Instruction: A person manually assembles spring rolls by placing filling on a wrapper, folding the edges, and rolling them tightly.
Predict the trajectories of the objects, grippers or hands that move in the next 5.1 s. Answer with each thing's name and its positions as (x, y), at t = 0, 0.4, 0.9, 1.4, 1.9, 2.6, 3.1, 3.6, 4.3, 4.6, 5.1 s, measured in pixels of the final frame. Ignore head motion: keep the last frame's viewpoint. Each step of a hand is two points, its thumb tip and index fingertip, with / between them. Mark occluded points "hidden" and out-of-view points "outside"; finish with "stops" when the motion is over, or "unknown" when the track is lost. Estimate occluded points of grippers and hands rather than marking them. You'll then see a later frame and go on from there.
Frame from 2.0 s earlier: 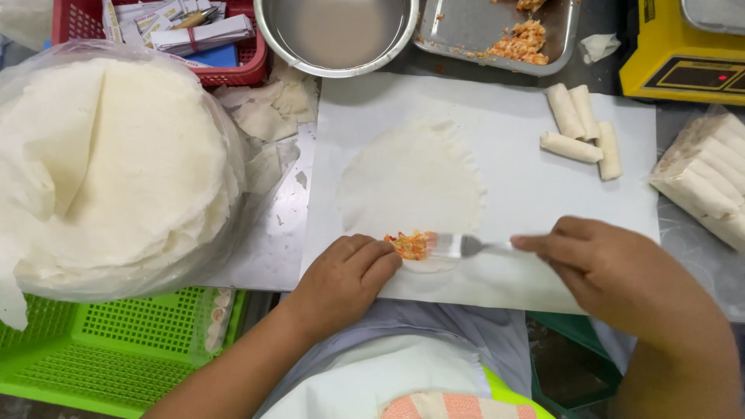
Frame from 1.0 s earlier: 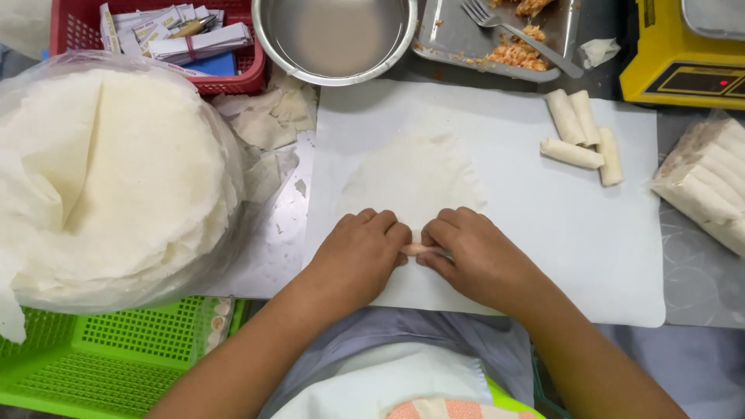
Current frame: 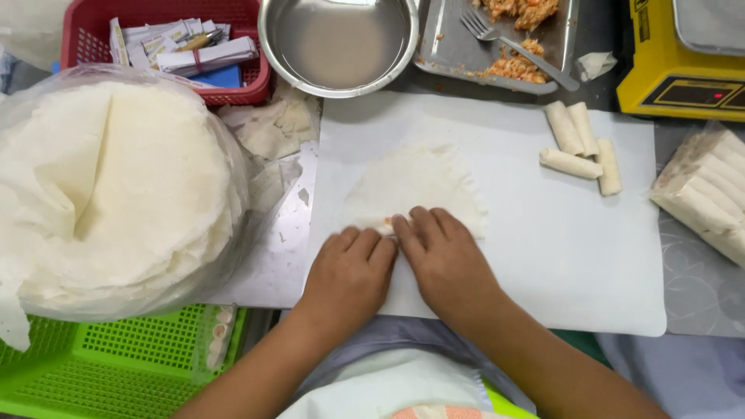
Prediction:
spring roll wrapper: (413, 192) (424, 190) (433, 190) (425, 179) (424, 177) (417, 236) (409, 231) (415, 241) (413, 234) (418, 226) (418, 222)
left hand: (387, 245)/(385, 249) (392, 233)/(396, 222) (403, 246)/(424, 228) (411, 240)/(423, 225) (413, 211)/(414, 206) (408, 255)/(408, 247) (393, 272)/(404, 257) (394, 272)/(406, 263) (389, 267)/(406, 262) (404, 255)/(414, 247) (403, 246)/(403, 234)
right hand: (412, 233)/(405, 217) (444, 242)/(432, 218) (448, 249)/(438, 226) (426, 255)/(426, 242) (431, 215)/(434, 213) (370, 194)/(361, 145) (434, 68)/(382, 50) (451, 212)/(392, 195) (479, 227)/(430, 191) (421, 265)/(418, 251) (424, 252)/(420, 237)

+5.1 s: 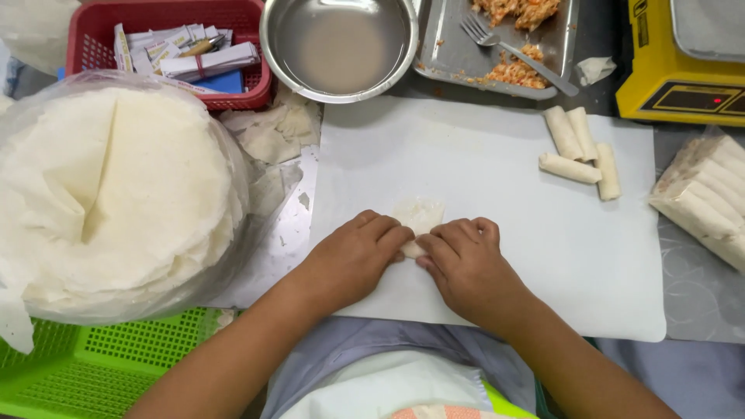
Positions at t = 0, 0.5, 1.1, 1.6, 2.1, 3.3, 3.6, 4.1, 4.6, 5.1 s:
metal fork: (518, 54) (518, 54) (518, 54) (518, 54) (518, 54) (518, 54) (518, 54) (518, 54) (520, 57) (555, 45)
spring roll wrapper: (417, 230) (419, 225) (424, 208) (415, 187) (628, 152) (627, 166) stops
spring roll wrapper: (66, 172) (66, 172) (66, 172) (66, 172) (68, 155) (461, 245) (459, 308) (446, 209) (448, 232) (448, 232)
left hand: (403, 253)/(403, 241) (403, 220)/(401, 219) (408, 182)/(406, 181) (402, 167)/(400, 170) (85, 192)/(37, 171) (377, 288)/(360, 242) (455, 265)/(453, 221) (390, 264)/(393, 258) (466, 285)/(472, 229) (453, 325)/(460, 269)
right hand: (423, 259)/(420, 244) (434, 224)/(435, 228) (443, 178)/(445, 172) (426, 193)/(431, 182) (624, 164)/(641, 175) (530, 200)/(538, 159) (503, 291)/(447, 240) (486, 263)/(465, 250) (560, 114)/(538, 101) (622, 65)/(595, 67)

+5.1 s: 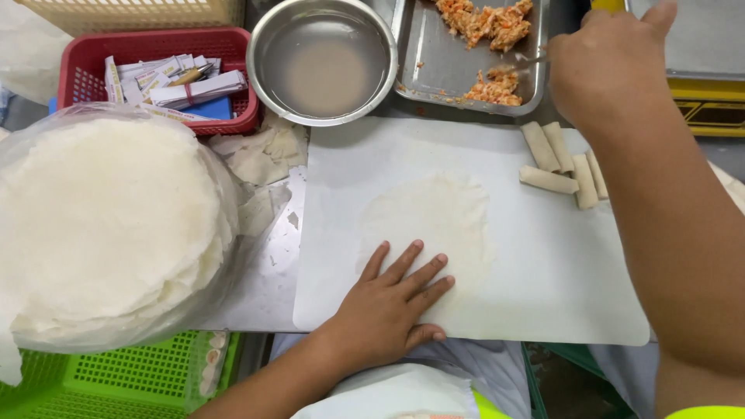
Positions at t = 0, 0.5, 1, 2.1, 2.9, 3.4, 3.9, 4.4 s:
metal fork: (530, 63) (513, 80) (525, 127) (516, 125) (484, 260) (455, 284) (471, 229) (520, 100)
spring roll wrapper: (428, 239) (428, 239) (428, 239) (428, 239) (428, 239) (427, 239) (425, 244) (445, 228)
portion of orange filling: (489, 93) (482, 93) (469, 134) (425, 277) (425, 277) (429, 275) (427, 279) (431, 256)
left hand: (444, 335)/(450, 280) (414, 95)/(414, 90) (393, 146)/(387, 132) (401, 317)/(414, 325) (399, 296)/(405, 297) (420, 289)/(406, 265) (397, 300)/(404, 301) (414, 238)/(414, 218)
right hand: (591, 81)/(567, 83) (571, 92)/(540, 95) (560, 136)/(540, 125) (558, 146)/(538, 124) (535, 282)/(506, 258) (499, 299)/(460, 278) (534, 257)/(494, 230) (489, 166)/(494, 168)

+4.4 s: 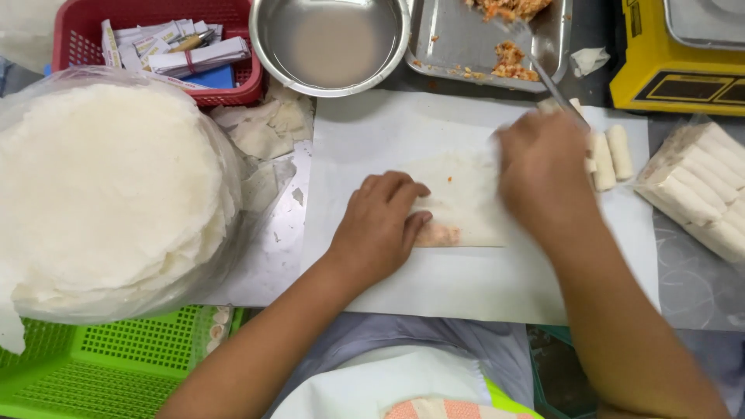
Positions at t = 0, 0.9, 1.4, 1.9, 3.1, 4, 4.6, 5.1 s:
metal fork: (539, 70) (522, 51) stops
spring roll wrapper: (454, 204) (441, 200) (438, 197) (451, 192) (459, 192) (446, 183) (408, 245) (401, 247)
portion of orange filling: (438, 235) (437, 234) (426, 220) hidden hidden hidden hidden hidden
left hand: (420, 216)/(421, 196) (398, 236)/(406, 226) (403, 212)/(394, 208) (413, 222)/(392, 199) (422, 226)/(437, 218) (434, 194)/(431, 188) (385, 275)/(402, 261) (384, 273)/(394, 264)
right hand: (501, 143)/(506, 145) (468, 229)/(466, 226) (478, 222)/(445, 219) (436, 232)/(428, 220) (472, 244)/(468, 224) (456, 191)/(456, 178) (415, 203)/(414, 160) (402, 74)/(373, 77)

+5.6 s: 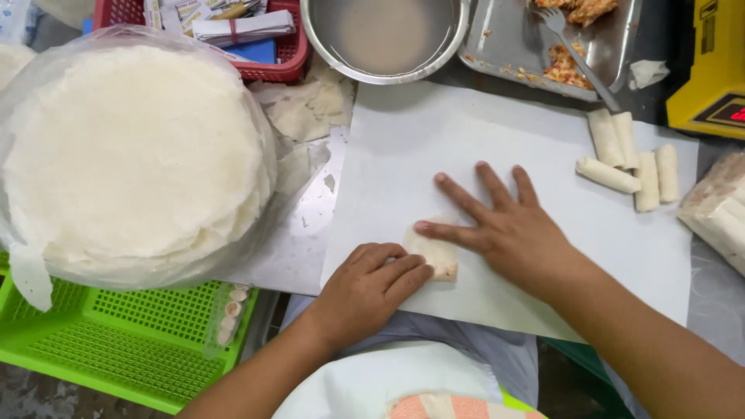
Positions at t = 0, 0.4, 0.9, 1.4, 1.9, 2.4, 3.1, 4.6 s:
spring roll wrapper: (433, 251) (438, 254) (442, 250) (440, 241) (442, 235) (445, 235) (448, 212) (679, 165)
left hand: (411, 273)/(428, 268) (412, 276)/(425, 269) (425, 273)/(428, 263) (419, 247)/(416, 243) (415, 253)/(413, 237) (415, 246)/(414, 231) (427, 203)/(424, 201) (239, 191)/(224, 159)
right hand: (489, 228)/(417, 225) (507, 234)/(437, 205) (517, 266)/(454, 230) (442, 257)/(438, 251) (444, 257)/(442, 239) (455, 252)/(454, 241) (452, 192)/(458, 196) (454, 251)/(451, 220)

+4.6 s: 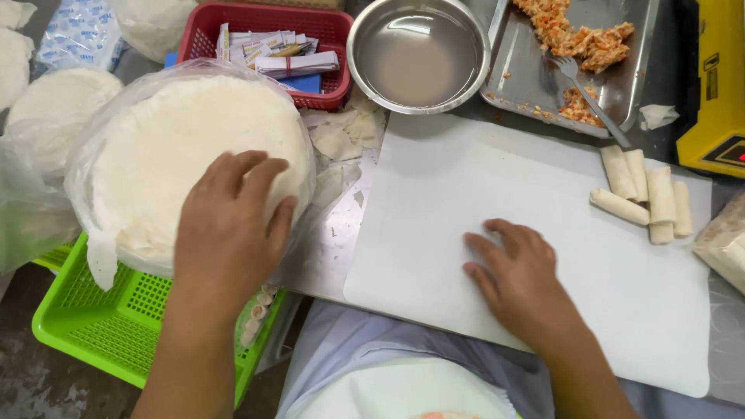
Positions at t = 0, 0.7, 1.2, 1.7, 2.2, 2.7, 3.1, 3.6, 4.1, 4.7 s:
metal fork: (589, 100) (589, 100) (589, 100) (589, 100) (593, 97) (631, 94) (599, 106) (553, 223) (527, 292) (531, 283)
spring roll wrapper: (192, 157) (194, 155) (317, 217) (510, 203) (470, 239) stops
portion of orange filling: hidden hidden hidden hidden hidden (583, 109) (555, 112) (499, 215) (460, 275) (468, 272)
left hand: (288, 194)/(281, 165) (301, 186)/(284, 157) (280, 179)/(294, 195) (430, 205)/(459, 185) (447, 308)/(464, 295) (437, 303)/(455, 291) (435, 306)/(459, 282) (440, 299)/(431, 276) (434, 282)/(430, 288) (445, 289)/(442, 298)
right hand: (471, 268)/(470, 239) (446, 278)/(443, 250) (442, 287)/(468, 187) (582, 205)/(566, 184) (602, 143)/(594, 132) (692, 111)/(668, 120) (640, 100)/(610, 105) (604, 245)/(564, 220) (578, 319)/(537, 291) (571, 329)/(545, 289)

